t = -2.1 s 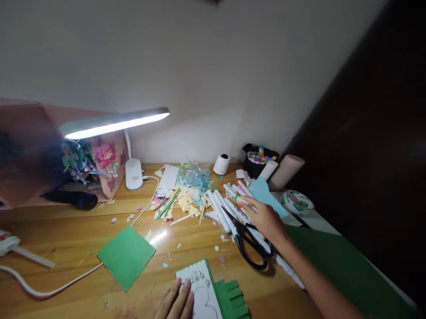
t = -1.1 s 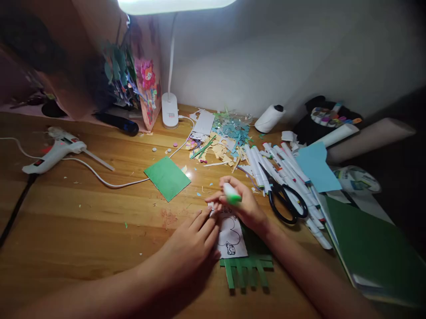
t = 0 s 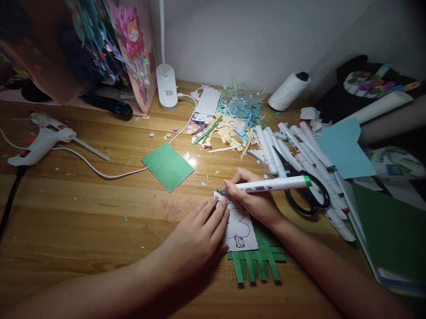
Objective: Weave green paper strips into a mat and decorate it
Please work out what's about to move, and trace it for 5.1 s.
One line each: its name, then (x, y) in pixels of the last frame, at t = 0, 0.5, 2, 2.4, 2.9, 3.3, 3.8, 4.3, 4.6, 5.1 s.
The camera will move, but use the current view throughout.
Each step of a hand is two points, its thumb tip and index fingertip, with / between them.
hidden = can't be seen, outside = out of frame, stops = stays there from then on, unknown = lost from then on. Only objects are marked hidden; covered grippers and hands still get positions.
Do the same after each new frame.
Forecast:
white marker with green end: (266, 185) (274, 181) (281, 175) (280, 174) (283, 173) (285, 170) (284, 169) (287, 167) (287, 166) (263, 199)
white card with drawing: (236, 223) (236, 223) (236, 223) (236, 223) (236, 223) (236, 223) (236, 223) (236, 223) (236, 223) (228, 240)
left hand: (230, 243)/(231, 212) (229, 243)/(231, 212) (226, 241)/(231, 213) (226, 240)/(231, 212) (224, 239)/(231, 212) (226, 238)/(231, 212) (225, 239)/(231, 212) (225, 239)/(230, 212) (226, 239)/(231, 212) (224, 235)/(221, 224)
right hand: (224, 181)/(236, 192) (230, 177)/(241, 190) (241, 175)/(253, 188) (242, 176)/(253, 187) (245, 176)/(255, 186) (251, 174)/(261, 184) (251, 173)/(263, 183) (254, 173)/(266, 184) (254, 173)/(266, 183) (239, 172)/(236, 170)

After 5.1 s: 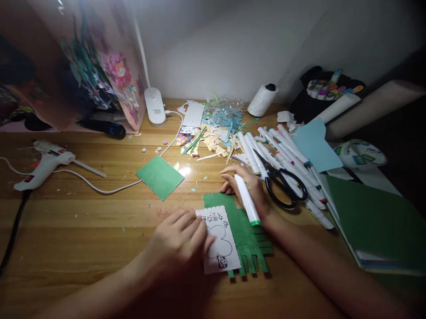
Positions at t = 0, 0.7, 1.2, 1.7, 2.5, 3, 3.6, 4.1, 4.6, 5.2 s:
white marker with green end: (246, 198) (219, 208) (249, 154) (261, 195) (251, 208) (237, 210) (229, 210) (227, 209) (227, 208) (254, 191)
white card with drawing: (217, 239) (217, 243) (217, 243) (217, 242) (199, 253) (215, 232) (214, 222) stops
green paper rectangle: (160, 178) (162, 178) (202, 217) (229, 202) (222, 211) (208, 199) (209, 193) stops
green paper rectangle: (226, 207) (212, 204) (254, 180) (249, 171) stops
left hand: (211, 234)/(209, 225) (155, 167)/(150, 168) (197, 198)/(192, 194) (211, 238)/(205, 202) (197, 210)/(191, 211) (202, 208)/(196, 197) (221, 253)/(215, 209) (219, 246)/(216, 207) stops
right hand: (222, 177)/(221, 175) (210, 190)/(215, 186) (240, 145)/(248, 143) (234, 187)/(249, 180) (229, 194)/(241, 188) (217, 198)/(225, 195) (222, 193)/(227, 192) (229, 194)/(224, 191) (229, 194)/(224, 191) (218, 183)/(213, 184)

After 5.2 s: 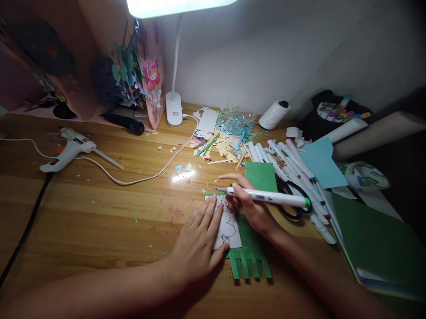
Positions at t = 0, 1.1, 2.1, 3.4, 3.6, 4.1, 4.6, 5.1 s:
white marker with green end: (266, 197) (248, 190) (253, 189) (258, 184) (259, 184) (264, 181) stops
right hand: (231, 186)/(226, 186) (215, 186)/(223, 194) (220, 183)/(229, 193) (227, 182)/(236, 191) (227, 183)/(236, 191) (232, 181)/(241, 188) (234, 180)/(244, 188) (236, 182)/(245, 188)

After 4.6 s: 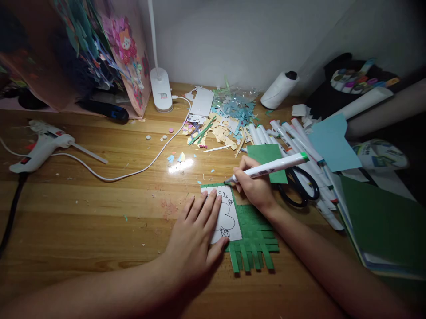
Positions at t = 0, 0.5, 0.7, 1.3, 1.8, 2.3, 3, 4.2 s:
white marker with green end: (269, 167) (268, 166) (269, 166) (269, 163) (278, 164) (313, 195) (296, 183) (306, 174)
white card with drawing: (223, 214) (223, 214) (223, 214) (223, 214) (223, 214) (221, 228) stops
left hand: (226, 237)/(224, 199) (226, 237)/(224, 200) (227, 236)/(224, 199) (227, 237)/(224, 199) (226, 237)/(225, 199) (221, 228)/(223, 207) (180, 174)/(182, 183) (192, 185)/(192, 188)
right hand: (233, 169)/(243, 177) (234, 171)/(244, 177) (235, 170)/(245, 176) (239, 169)/(249, 176) (241, 165)/(252, 175) (259, 175)/(263, 176) (285, 163)/(279, 159) (293, 162)/(295, 153)

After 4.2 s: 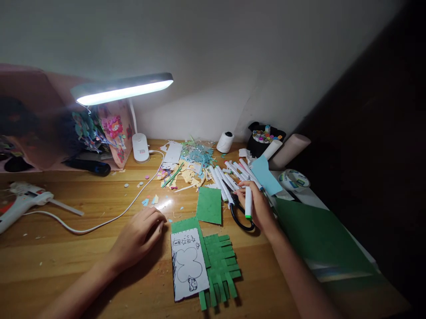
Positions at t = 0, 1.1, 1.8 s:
white marker with green end: (248, 202) (197, 248) (230, 254)
white and green marker cap: hidden (176, 235) (182, 268)
left hand: (163, 225)/(164, 228) (176, 244)/(181, 246) (180, 276)/(175, 284)
right hand: (239, 194)/(239, 187) (176, 242)/(187, 228) (211, 241)/(207, 258)

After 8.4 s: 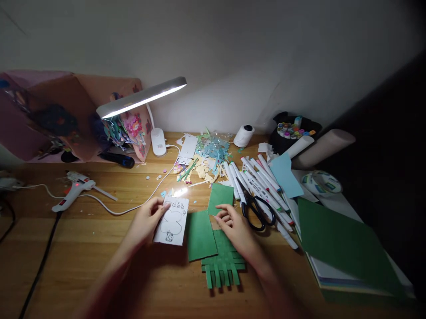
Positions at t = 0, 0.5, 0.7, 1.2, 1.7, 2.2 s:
white card with drawing: (171, 221) (195, 219) (191, 224) (185, 240) (189, 241) (188, 237)
white marker: hidden hidden hidden hidden (260, 179) (203, 262)
left hand: (173, 204)/(168, 209) (189, 222)/(185, 211) (180, 222)/(179, 227) (177, 227)/(179, 214) (175, 223)/(176, 218) (206, 269)/(194, 264)
right hand: (216, 216)/(215, 210) (206, 221)/(213, 223) (201, 238)/(201, 231) (260, 179)/(257, 177) (255, 180)/(255, 181) (200, 269)/(205, 270)

